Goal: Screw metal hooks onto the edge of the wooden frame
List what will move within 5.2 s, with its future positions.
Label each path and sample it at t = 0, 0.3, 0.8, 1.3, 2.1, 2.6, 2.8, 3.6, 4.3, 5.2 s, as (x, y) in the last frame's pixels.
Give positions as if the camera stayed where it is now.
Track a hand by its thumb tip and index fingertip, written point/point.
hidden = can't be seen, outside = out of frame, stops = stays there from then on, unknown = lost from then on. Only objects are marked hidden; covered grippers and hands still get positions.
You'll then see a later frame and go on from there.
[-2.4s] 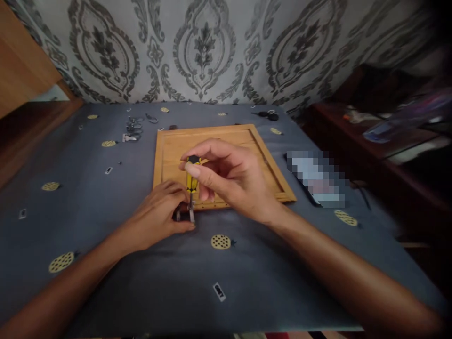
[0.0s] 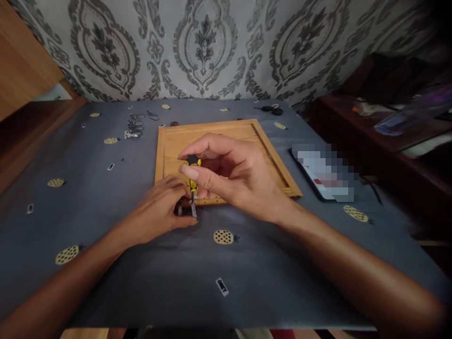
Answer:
right hand: (174, 173)/(180, 164) (179, 172)/(175, 161) (176, 176)/(185, 165) (176, 177)/(186, 166) (179, 178)/(180, 165) (178, 180)/(185, 169) (179, 178)/(180, 167) (178, 184)/(187, 170) (182, 193)/(184, 167) (178, 188)/(186, 173)

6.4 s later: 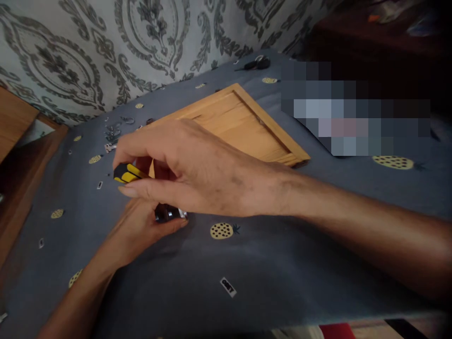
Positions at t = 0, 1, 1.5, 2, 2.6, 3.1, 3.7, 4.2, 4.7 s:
yellow and black screwdriver: (133, 176) (140, 180) (144, 181) (144, 183) (147, 188) (145, 190) (147, 187) (145, 186) (140, 187)
right hand: (118, 187)/(133, 188) (118, 201)/(128, 193) (110, 220)/(133, 189) (106, 217)/(125, 189) (112, 205)/(126, 186) (113, 206)/(134, 184) (120, 203)/(128, 190) (115, 204)/(123, 191) (112, 205)/(121, 198)

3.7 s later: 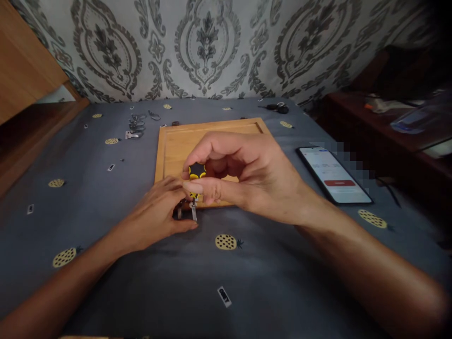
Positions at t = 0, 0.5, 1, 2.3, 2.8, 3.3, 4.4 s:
yellow and black screwdriver: (196, 183) (201, 180) (207, 181) (163, 174) (166, 173) (179, 162) (179, 162)
left hand: (191, 218)/(192, 211) (194, 216)/(189, 211) (194, 216)/(193, 209) (195, 221)/(192, 209) (194, 220)/(192, 210) (194, 222)/(188, 212) (198, 229)/(189, 210)
right hand: (182, 190)/(193, 181) (180, 190)/(189, 180) (184, 190)/(187, 186) (180, 189)/(178, 169) (179, 188)/(182, 170) (180, 177)/(192, 162) (232, 154)/(237, 156)

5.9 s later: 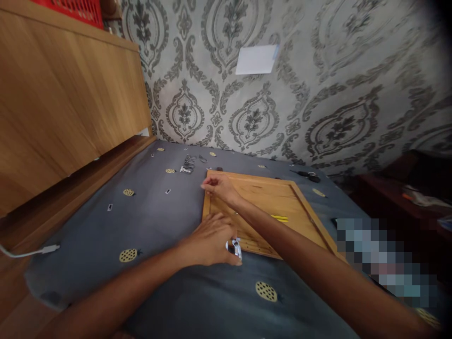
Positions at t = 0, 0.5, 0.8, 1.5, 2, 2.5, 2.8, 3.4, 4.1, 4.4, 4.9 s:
right hand: (198, 183)/(198, 181) (233, 212)/(236, 215) (243, 225)/(245, 227) (247, 225)/(246, 227) (249, 230)/(245, 234) (249, 230)/(243, 233) (250, 231)/(245, 232) (250, 231)/(249, 237) (239, 241)/(241, 245) stops

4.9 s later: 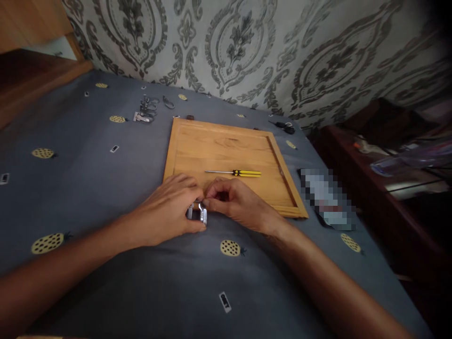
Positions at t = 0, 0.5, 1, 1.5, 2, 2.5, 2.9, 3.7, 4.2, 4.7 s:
left hand: (201, 223)/(196, 210) (201, 223)/(196, 208) (201, 223)/(200, 206) (195, 206)/(196, 189) (194, 224)/(191, 207) (193, 225)/(194, 208) (193, 225)/(191, 207) (189, 224)/(186, 209) (197, 228)/(190, 203) (205, 227)/(196, 208)
right hand: (202, 202)/(208, 207) (203, 197)/(212, 205) (213, 208)/(203, 205) stops

